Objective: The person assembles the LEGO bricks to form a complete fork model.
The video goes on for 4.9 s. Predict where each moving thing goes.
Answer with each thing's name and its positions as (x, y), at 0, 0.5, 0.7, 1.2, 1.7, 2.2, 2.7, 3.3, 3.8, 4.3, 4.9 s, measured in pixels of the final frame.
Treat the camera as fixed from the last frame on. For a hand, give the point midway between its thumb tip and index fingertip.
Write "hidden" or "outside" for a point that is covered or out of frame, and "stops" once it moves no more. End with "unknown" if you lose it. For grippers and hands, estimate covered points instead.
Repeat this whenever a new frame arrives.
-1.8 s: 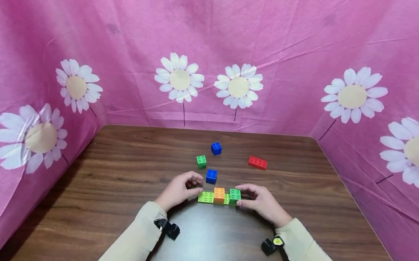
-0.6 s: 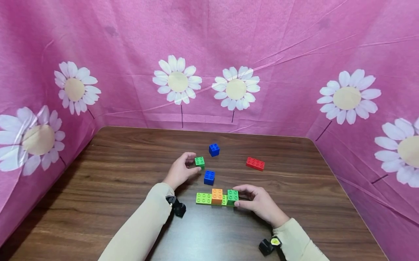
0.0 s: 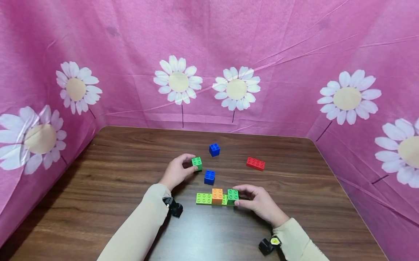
green square LEGO brick: (197, 164) (196, 170) (197, 172) (199, 183) (198, 189) (200, 194) stops
left hand: (200, 164) (199, 170) (200, 173) (202, 185) (202, 191) (203, 197) (205, 200) (206, 198) (205, 197) (206, 201) (206, 202)

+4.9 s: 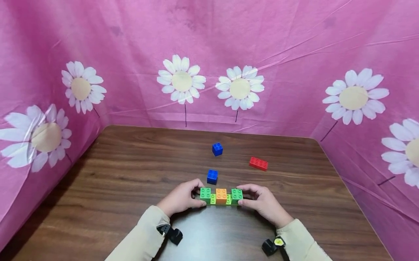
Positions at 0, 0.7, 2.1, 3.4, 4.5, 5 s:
lime green LEGO plate with orange and green bricks attached: (221, 198) (221, 198) (221, 193) (224, 191) (222, 186) (219, 183)
green square LEGO brick: (206, 195) (205, 194) (205, 188) (207, 186) (204, 182) (202, 178)
red rectangular LEGO brick: (259, 163) (259, 163) (259, 163) (258, 164) (254, 175) (248, 186)
left hand: (208, 202) (209, 200) (209, 192) (211, 190) (209, 186) (206, 183)
right hand: (241, 198) (242, 198) (264, 177) (270, 168) (265, 180) (258, 189)

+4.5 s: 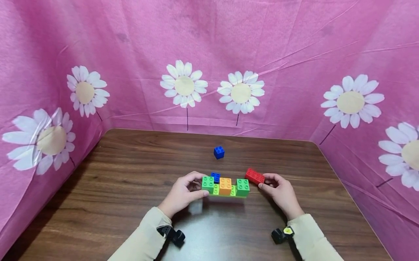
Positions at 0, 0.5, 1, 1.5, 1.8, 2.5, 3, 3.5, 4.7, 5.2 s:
lime green LEGO plate with orange and green bricks attached: (225, 188) (223, 185) (220, 182) (220, 182) (219, 181) (220, 181) (223, 185) (226, 189) (233, 197) (232, 199)
green square LEGO brick: (208, 183) (206, 180) (203, 179) (203, 179) (202, 177) (203, 178) (207, 181) (210, 184) (217, 194) (216, 195)
red rectangular LEGO brick: (255, 177) (250, 187) (234, 196) (230, 201) (230, 203) stops
left hand: (212, 188) (210, 185) (207, 183) (207, 182) (206, 182) (207, 182) (211, 185) (214, 188) (221, 198) (220, 201)
right hand: (267, 182) (259, 191) (247, 200) (242, 205) (241, 207) (245, 196) (247, 190) (248, 191) (254, 201) (253, 203)

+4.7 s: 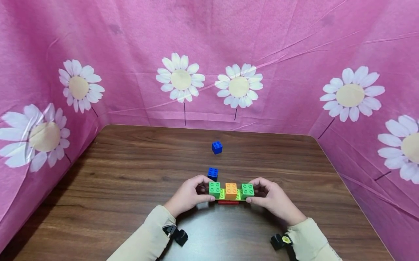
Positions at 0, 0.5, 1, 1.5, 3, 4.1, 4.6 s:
left hand: (219, 194) (218, 197) (219, 197) (225, 194) (229, 194) (232, 193) (225, 195)
right hand: (252, 196) (251, 198) (251, 198) (243, 195) (240, 194) (235, 193) (237, 191)

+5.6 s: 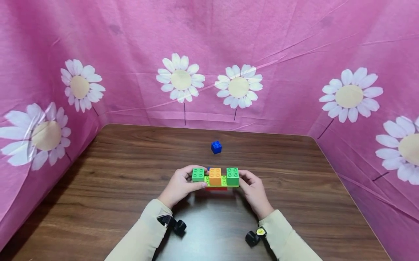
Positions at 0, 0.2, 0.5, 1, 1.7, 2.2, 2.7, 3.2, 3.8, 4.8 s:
lime green LEGO plate with orange and green bricks attached: (215, 178) (211, 173) (199, 163) (188, 157) (191, 158) (200, 163) (215, 175) (223, 181) (226, 184) (220, 182)
green square LEGO brick: (198, 175) (194, 170) (182, 162) (172, 158) (174, 160) (184, 163) (198, 171) (206, 175) (210, 178) (205, 177)
red rectangular LEGO brick: (217, 188) (213, 183) (202, 172) (192, 165) (195, 167) (202, 173) (215, 185) (222, 191) (224, 194) (219, 191)
blue square LEGO brick: (209, 169) (209, 169) (209, 169) (211, 174) (217, 187) (219, 194) stops
left hand: (211, 179) (206, 174) (194, 165) (183, 158) (186, 161) (195, 165) (209, 174) (217, 179) (220, 182) (216, 180)
right hand: (239, 176) (234, 176) (225, 175) (216, 174) (221, 188) (228, 182) (235, 176) (236, 184) (238, 187) (232, 185)

